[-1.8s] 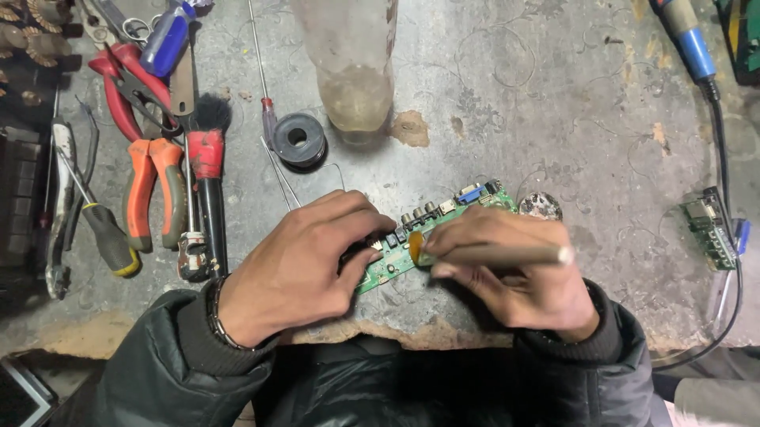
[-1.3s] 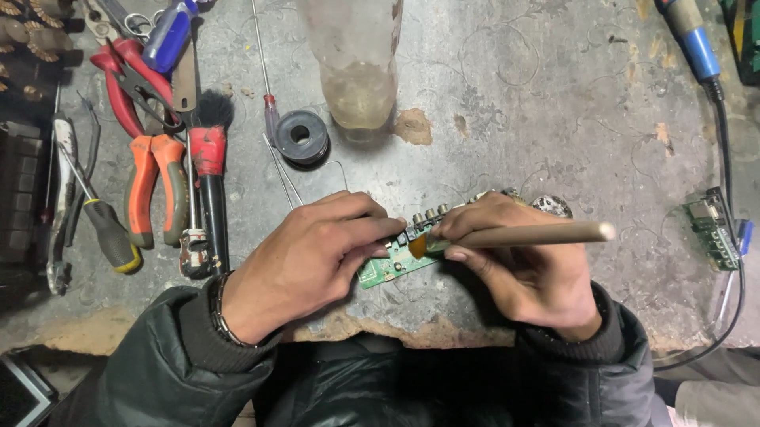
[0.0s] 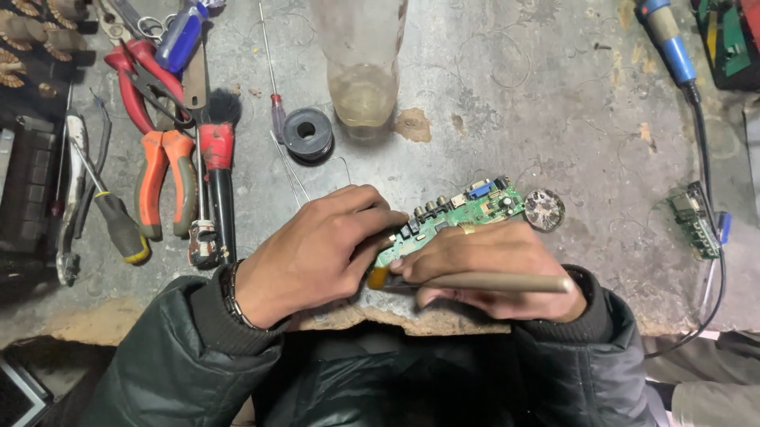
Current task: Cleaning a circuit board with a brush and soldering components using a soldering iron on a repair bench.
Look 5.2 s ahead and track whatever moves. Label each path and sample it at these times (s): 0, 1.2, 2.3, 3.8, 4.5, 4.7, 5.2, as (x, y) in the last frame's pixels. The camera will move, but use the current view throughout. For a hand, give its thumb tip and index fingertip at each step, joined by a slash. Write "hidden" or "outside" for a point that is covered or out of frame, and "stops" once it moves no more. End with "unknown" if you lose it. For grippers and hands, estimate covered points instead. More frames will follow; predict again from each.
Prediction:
long green circuit board: (442, 225) (432, 247) (428, 225) (412, 215) (414, 220) (416, 225) (419, 232)
wooden-handled paintbrush: (469, 281) (540, 187) (573, 138) (501, 154) stops
left hand: (381, 240)/(409, 219) (394, 244)/(418, 223) (366, 236)/(386, 216) (379, 234)/(378, 220) (386, 242)/(397, 219) (393, 248)/(400, 227) (400, 261)/(405, 234)
right hand: (440, 297)/(412, 284) (482, 211)/(480, 205) (532, 169)/(551, 125) (417, 286)/(418, 230) (492, 225)/(482, 190) (593, 100)/(598, 74) (662, 45)/(677, 49)

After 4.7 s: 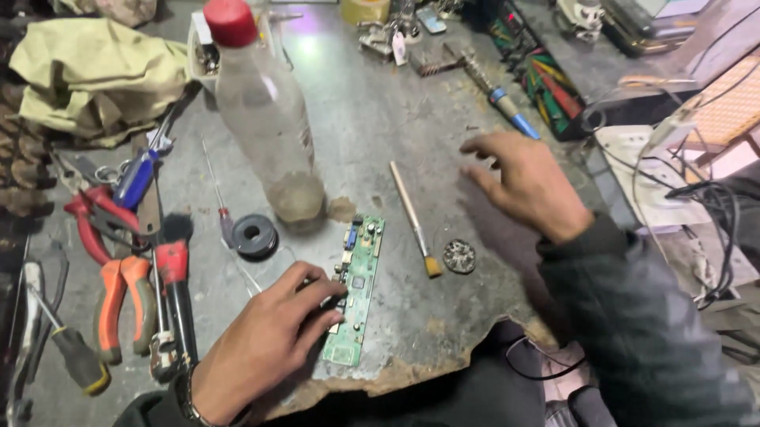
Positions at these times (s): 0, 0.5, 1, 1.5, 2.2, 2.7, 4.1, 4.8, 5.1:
blue-handled soldering iron: (498, 95) (499, 97) (511, 73) (533, 112) (523, 141) (480, 167) (534, 253) (476, 292) (483, 294)
left hand: (340, 314)/(344, 294) (350, 324)/(351, 300) (350, 322)/(352, 300) (352, 326)/(353, 300) (352, 325)/(354, 302) (353, 327)/(355, 304) (337, 318)/(333, 299) (338, 317)/(334, 275) (341, 316)/(334, 278)
right hand: (467, 169)/(465, 151) (515, 119)/(527, 119) (556, 100)/(556, 85) (605, 93)/(619, 78) (585, 78)/(638, 63) (519, 156)/(524, 155) (569, 277)/(580, 260) (501, 296)/(521, 279) (506, 297)/(529, 288)

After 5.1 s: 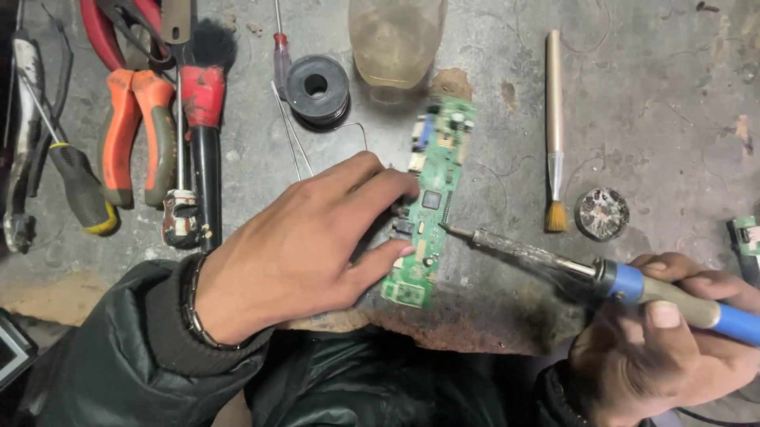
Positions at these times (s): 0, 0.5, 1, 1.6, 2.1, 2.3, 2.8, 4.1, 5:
blue-handled soldering iron: (622, 282) (620, 281) (623, 280) (621, 279) (626, 264) (620, 254) (616, 255) (619, 257) (629, 263)
left hand: (410, 246)/(413, 187) (415, 247)/(410, 191) (410, 246)/(415, 191) (412, 247)/(417, 191) (415, 249)/(420, 196) (406, 245)/(412, 194) (405, 247)/(408, 197) (395, 243)/(399, 197) (396, 243)/(398, 197)
right hand: (658, 300)/(699, 298) (658, 303)/(698, 293) (661, 302)/(698, 294) (657, 296)/(705, 291) (671, 281)/(711, 268) (670, 274)/(705, 258) (666, 272)/(698, 259) (675, 276)/(700, 263) (681, 279)/(707, 268)

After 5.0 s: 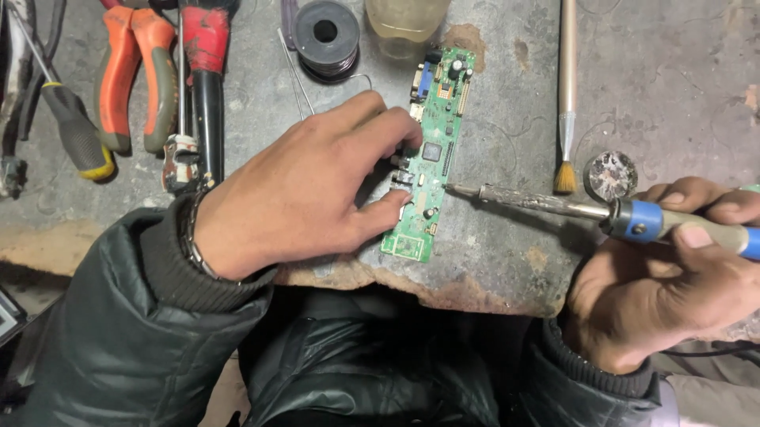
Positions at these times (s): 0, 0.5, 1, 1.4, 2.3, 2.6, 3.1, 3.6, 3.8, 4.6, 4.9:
blue-handled soldering iron: (639, 221) (630, 218) (630, 216) (625, 217) (624, 218) (621, 216) (686, 200) (621, 176) (641, 206) (623, 224) (622, 224)
right hand: (692, 232)/(719, 222) (683, 225)/(715, 224) (685, 214)/(715, 217) (676, 221)/(705, 217) (671, 226)/(705, 218) (669, 222)/(707, 218) (736, 228)/outside (648, 199)/(716, 214) (683, 223)/(735, 226) (673, 231)/(712, 228) (673, 230)/(709, 231)

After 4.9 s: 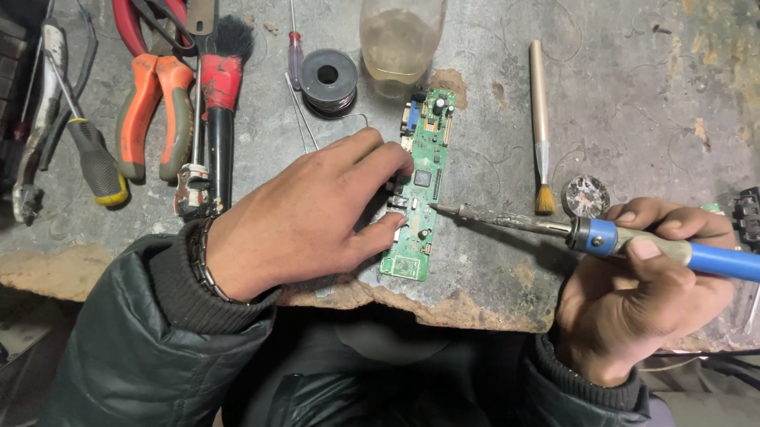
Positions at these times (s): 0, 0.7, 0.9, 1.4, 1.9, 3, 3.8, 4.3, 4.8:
right hand: (640, 240)/(672, 240) (639, 239)/(671, 239) (643, 239)/(673, 244) (640, 242)/(674, 241) (657, 249)/(691, 252) (639, 237)/(669, 235) (640, 238)/(669, 236) (656, 239)/(675, 244) (660, 241)/(679, 240)

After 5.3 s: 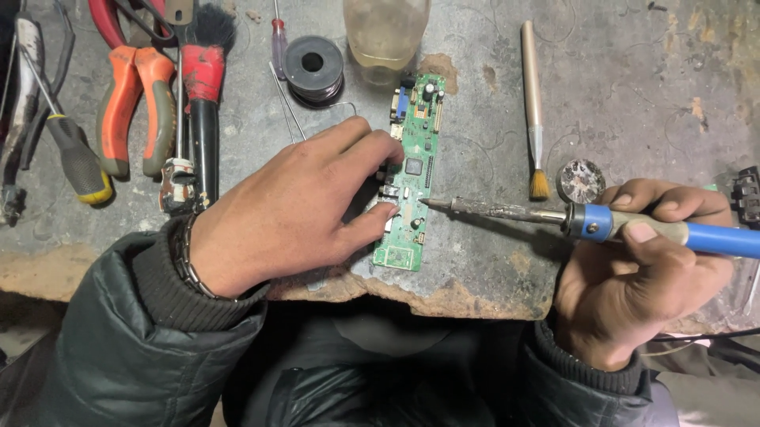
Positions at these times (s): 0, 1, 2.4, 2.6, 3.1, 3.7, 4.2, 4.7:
blue-handled soldering iron: (593, 222) (591, 221) (587, 219) (588, 221) (617, 230) (587, 219) (592, 221) (585, 232)
right hand: (637, 223)/(668, 218) (635, 224)/(664, 221) (632, 223)/(663, 220) (634, 226)/(664, 219) (664, 238)/(694, 235) (631, 222)/(662, 219) (638, 224)/(668, 221) (624, 232)/(669, 227)

